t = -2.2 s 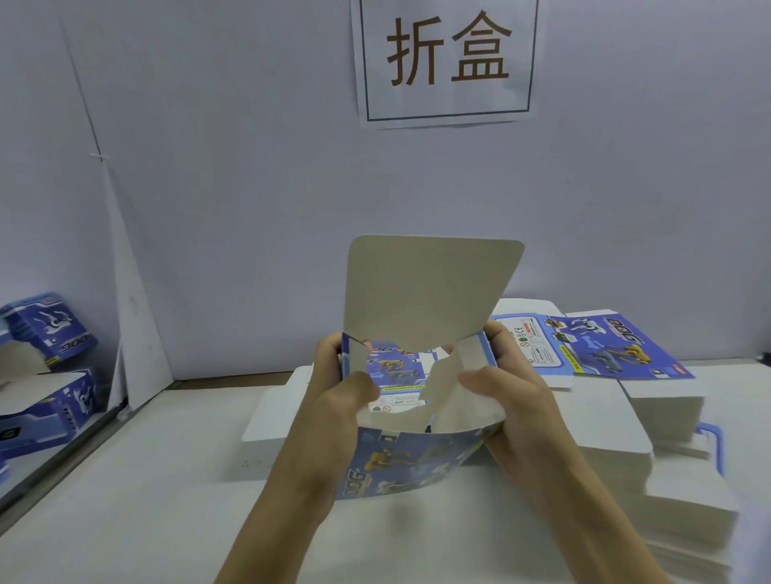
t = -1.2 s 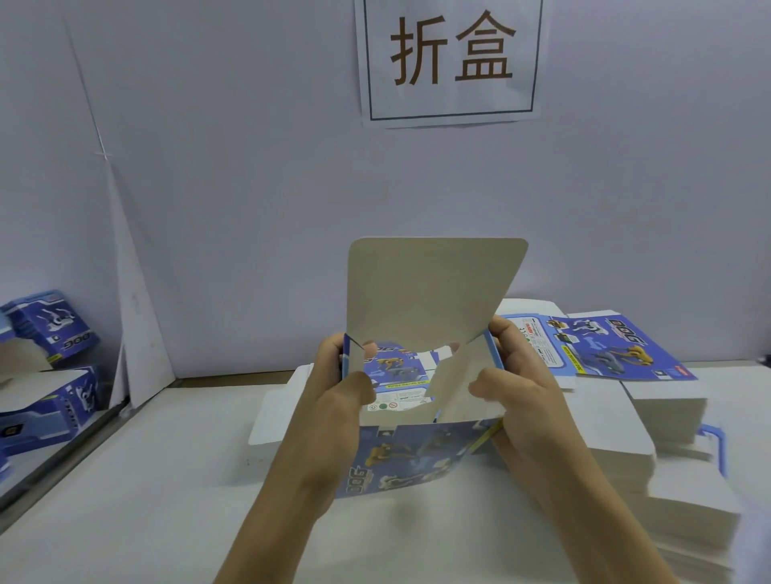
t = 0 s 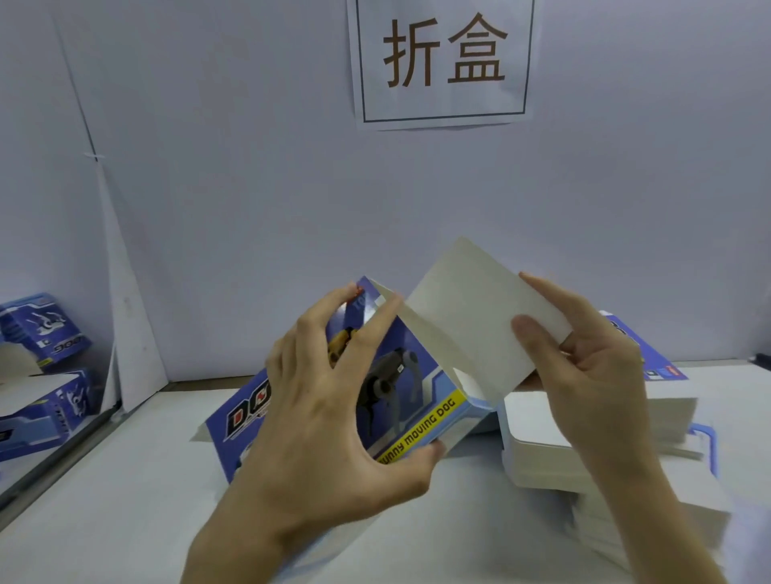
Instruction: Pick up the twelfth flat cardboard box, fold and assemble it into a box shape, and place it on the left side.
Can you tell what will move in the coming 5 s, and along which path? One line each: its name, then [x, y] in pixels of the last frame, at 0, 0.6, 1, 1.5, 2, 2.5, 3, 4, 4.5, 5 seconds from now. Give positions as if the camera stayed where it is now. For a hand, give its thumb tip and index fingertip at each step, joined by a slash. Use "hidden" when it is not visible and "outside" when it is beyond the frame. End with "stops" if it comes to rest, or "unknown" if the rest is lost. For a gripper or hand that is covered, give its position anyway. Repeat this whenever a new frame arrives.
blue robot dog toy box: [385, 391] [397, 430] [403, 430] [393, 418] [387, 410] [398, 406] [419, 465] [409, 464] [400, 390] [393, 342]
left hand: [440, 461]/[405, 294] [469, 497]/[431, 320] [462, 507]/[427, 360] [451, 485]/[412, 368] [449, 464]/[405, 346] [476, 442]/[409, 281] [362, 365]/[364, 342] [341, 360]/[353, 341] unknown
right hand: [517, 316]/[524, 275] [512, 322]/[489, 305] [525, 300]/[484, 318] [463, 375]/[427, 329] [458, 372]/[421, 318] [422, 417]/[418, 319] [460, 349]/[454, 341] [467, 343]/[459, 333] unknown

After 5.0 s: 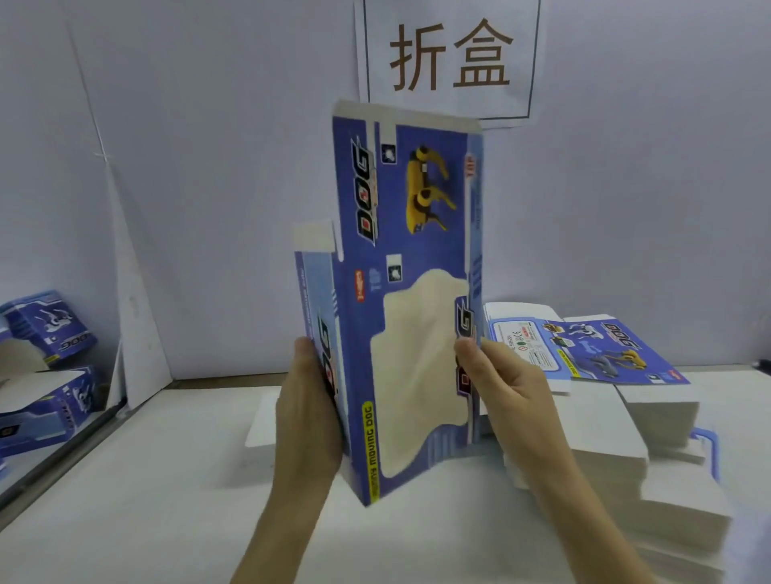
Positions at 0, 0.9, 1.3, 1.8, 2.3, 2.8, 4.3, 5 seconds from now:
blue robot dog toy box: [398, 343] [395, 340] [419, 315] [420, 338] [421, 364] [409, 351] [368, 311] [375, 295]
left hand: [304, 335]/[353, 350] [373, 358]/[358, 317] [344, 365]/[346, 313] unknown
right hand: [456, 343]/[434, 351] [446, 350]/[427, 326] [528, 321]/[481, 335] unknown

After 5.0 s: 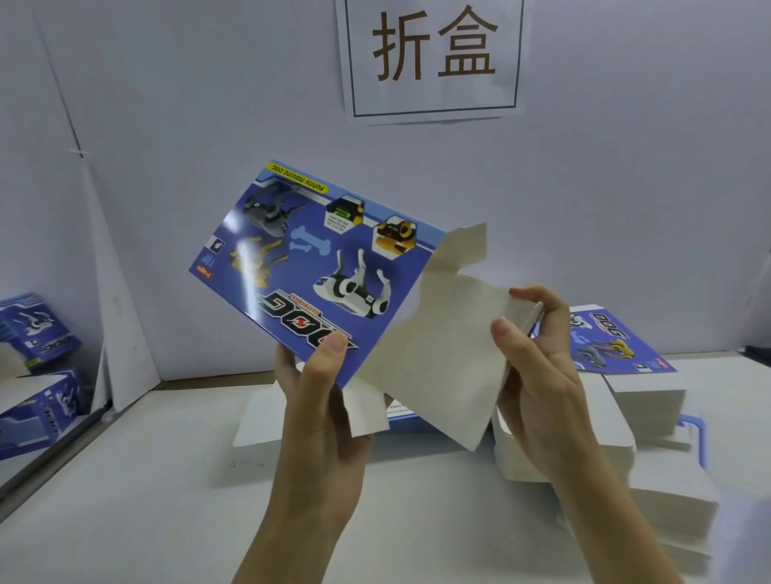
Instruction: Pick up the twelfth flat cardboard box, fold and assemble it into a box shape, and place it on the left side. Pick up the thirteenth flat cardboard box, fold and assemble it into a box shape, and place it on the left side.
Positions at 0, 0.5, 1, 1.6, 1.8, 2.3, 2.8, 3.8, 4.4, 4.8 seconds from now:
blue robot dog toy box: [355, 289] [315, 290] [334, 275] [190, 315] outside hidden hidden hidden hidden hidden
blue robot dog toy box: [398, 411] [398, 411] [398, 411] [398, 411] [398, 411] [316, 394] [234, 306] [377, 360] [371, 374] [376, 372]
left hand: [351, 352]/[339, 306] [308, 335]/[305, 304] [329, 336]/[325, 306] [182, 323]/[170, 331] outside [356, 438]/[368, 402] [245, 316]/[265, 317] [360, 352]/[330, 317] [345, 387]/[333, 356] [338, 369]/[289, 329]
right hand: [495, 327]/[510, 295] [464, 339]/[420, 339] [438, 347]/[415, 346] [395, 444]/[378, 388] [388, 440]/[371, 388] [380, 421]/[363, 405] [444, 340]/[472, 296] [428, 363]/[417, 346] [440, 367]/[426, 363] [443, 346]/[432, 353]

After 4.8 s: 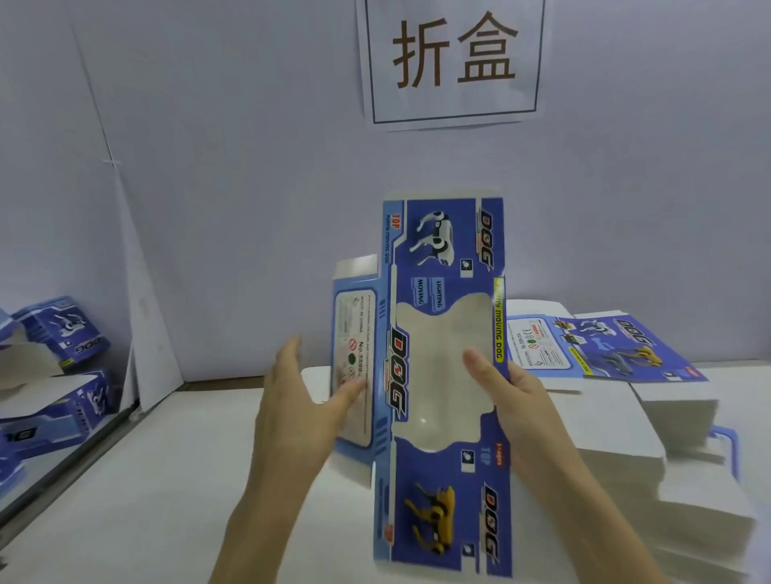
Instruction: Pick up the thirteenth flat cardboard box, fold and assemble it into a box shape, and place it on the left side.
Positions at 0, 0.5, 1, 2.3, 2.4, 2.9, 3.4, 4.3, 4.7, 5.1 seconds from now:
blue robot dog toy box: [428, 379] [369, 372] [422, 396] [427, 402] [427, 401] [437, 395] [402, 370] [408, 372] [402, 377] [397, 378]
left hand: [361, 373]/[312, 333] [359, 372]/[332, 335] [396, 397]/[374, 334] [397, 381]/[390, 330] [393, 386]/[393, 333] [389, 336]/[359, 302] [463, 461]/[381, 281] [474, 465]/[407, 300] [476, 469]/[416, 309] [474, 467]/[424, 313]
right hand: [467, 352]/[455, 358] [446, 355]/[471, 282] [433, 408]/[448, 316] [479, 400]/[447, 340] [478, 396]/[448, 335] [473, 379]/[460, 339] [507, 316]/[514, 295] [451, 389]/[452, 360] [584, 318]/[504, 310] [514, 340]/[466, 307]

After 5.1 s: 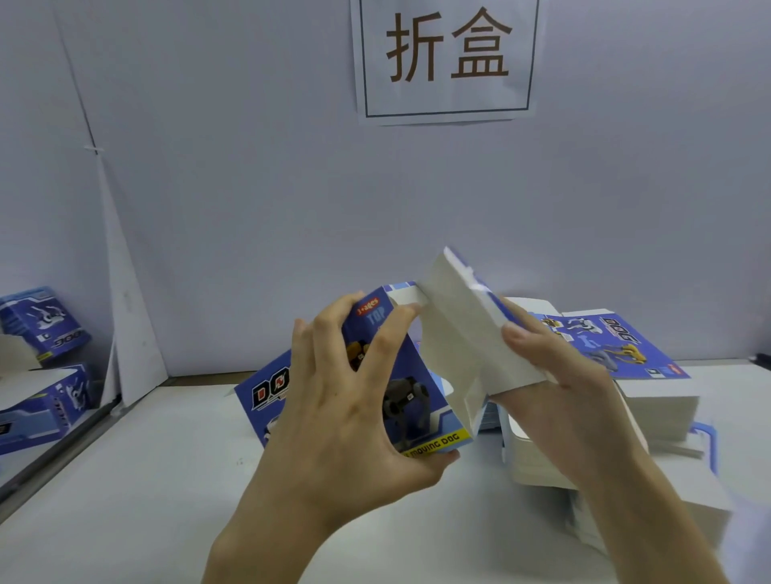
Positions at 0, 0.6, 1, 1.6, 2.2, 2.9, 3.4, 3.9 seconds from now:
blue robot dog toy box: [385, 373] [384, 379] [386, 385] [381, 385] [371, 399] [416, 466] stops
left hand: [462, 462]/[414, 307] [465, 450]/[406, 307] [472, 446]/[405, 310] [456, 430]/[384, 290] [461, 404]/[338, 257] [361, 378]/[360, 353] unknown
right hand: [503, 335]/[456, 302] [450, 340]/[440, 292] [438, 345]/[430, 303] [468, 367]/[427, 330] [428, 350]/[421, 310] [453, 366]/[455, 339] unknown

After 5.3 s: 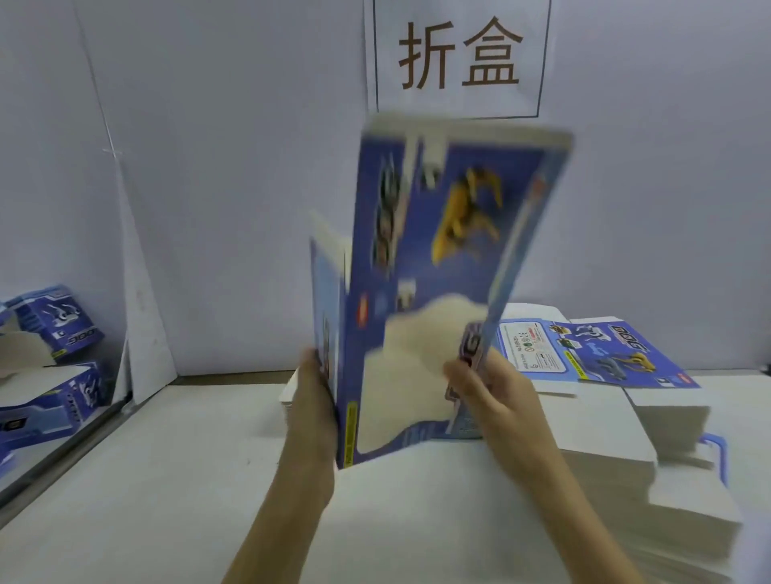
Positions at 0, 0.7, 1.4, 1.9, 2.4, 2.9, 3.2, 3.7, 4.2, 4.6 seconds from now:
blue robot dog toy box: [410, 331] [404, 334] [438, 365] [462, 362] [430, 352] [442, 359] [430, 337] [377, 302] [377, 301] [384, 308]
left hand: [316, 343]/[351, 353] [386, 343]/[353, 293] [373, 360]/[387, 311] [373, 343]/[383, 398] [336, 334]/[344, 312] [360, 344]/[376, 336] [441, 410]/[448, 381] [384, 374]/[393, 337] [385, 373]/[393, 334] [326, 354]/[296, 310]
right hand: [435, 364]/[441, 382] [451, 353]/[451, 319] [505, 343]/[472, 313] [558, 313]/[523, 324] [534, 318]/[482, 316] [539, 326]/[500, 330] [537, 320]/[510, 332] [410, 439]/[417, 408] [398, 422]/[404, 416] [473, 353]/[461, 350]

